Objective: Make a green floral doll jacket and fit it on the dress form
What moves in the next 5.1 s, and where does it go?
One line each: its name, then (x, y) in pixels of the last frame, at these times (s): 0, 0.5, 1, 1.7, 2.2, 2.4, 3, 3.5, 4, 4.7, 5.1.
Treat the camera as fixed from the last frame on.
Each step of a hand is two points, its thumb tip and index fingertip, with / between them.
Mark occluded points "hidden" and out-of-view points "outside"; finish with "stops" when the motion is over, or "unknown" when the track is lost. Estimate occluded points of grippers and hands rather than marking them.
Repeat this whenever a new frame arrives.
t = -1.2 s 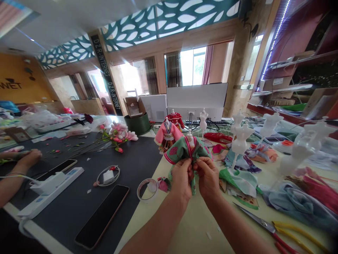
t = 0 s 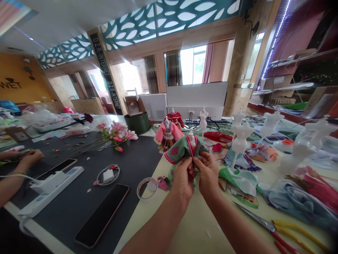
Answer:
left hand: (194, 157)/(188, 165) (193, 156)/(187, 165) (193, 156)/(188, 164) (189, 155)/(187, 167) (186, 144)/(185, 133) (188, 144)/(188, 133) (187, 144)/(186, 134) (185, 145)/(184, 134) (169, 151)/(169, 153) (163, 139)/(160, 133) (166, 139)/(164, 134)
right hand: (194, 157)/(201, 153) (194, 157)/(200, 153) (195, 156)/(201, 153) (201, 156)/(202, 161) (204, 139)/(199, 137) (199, 138)/(198, 140) (195, 138)/(198, 145) (199, 146)/(197, 145) (207, 150)/(205, 155) (217, 148)/(220, 142) (217, 149)/(220, 145)

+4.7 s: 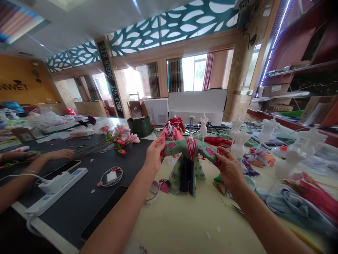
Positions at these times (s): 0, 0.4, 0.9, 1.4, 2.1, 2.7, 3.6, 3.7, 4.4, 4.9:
left hand: (166, 142)/(164, 138) (169, 143)/(167, 138) (177, 151)/(177, 144) (189, 163)/(190, 164) (194, 156)/(189, 165) (192, 156)/(188, 167) (192, 157)/(187, 165) (192, 157)/(187, 165) (193, 155)/(188, 165) (193, 159)/(189, 168)
right hand: (216, 152)/(219, 147) (216, 154)/(219, 150) (202, 166)/(199, 161) (196, 162)/(193, 160) (196, 162)/(194, 162) (194, 162)/(193, 162) (195, 159)/(201, 167) (196, 158)/(202, 167) (195, 157)/(199, 164) (195, 162)/(196, 164)

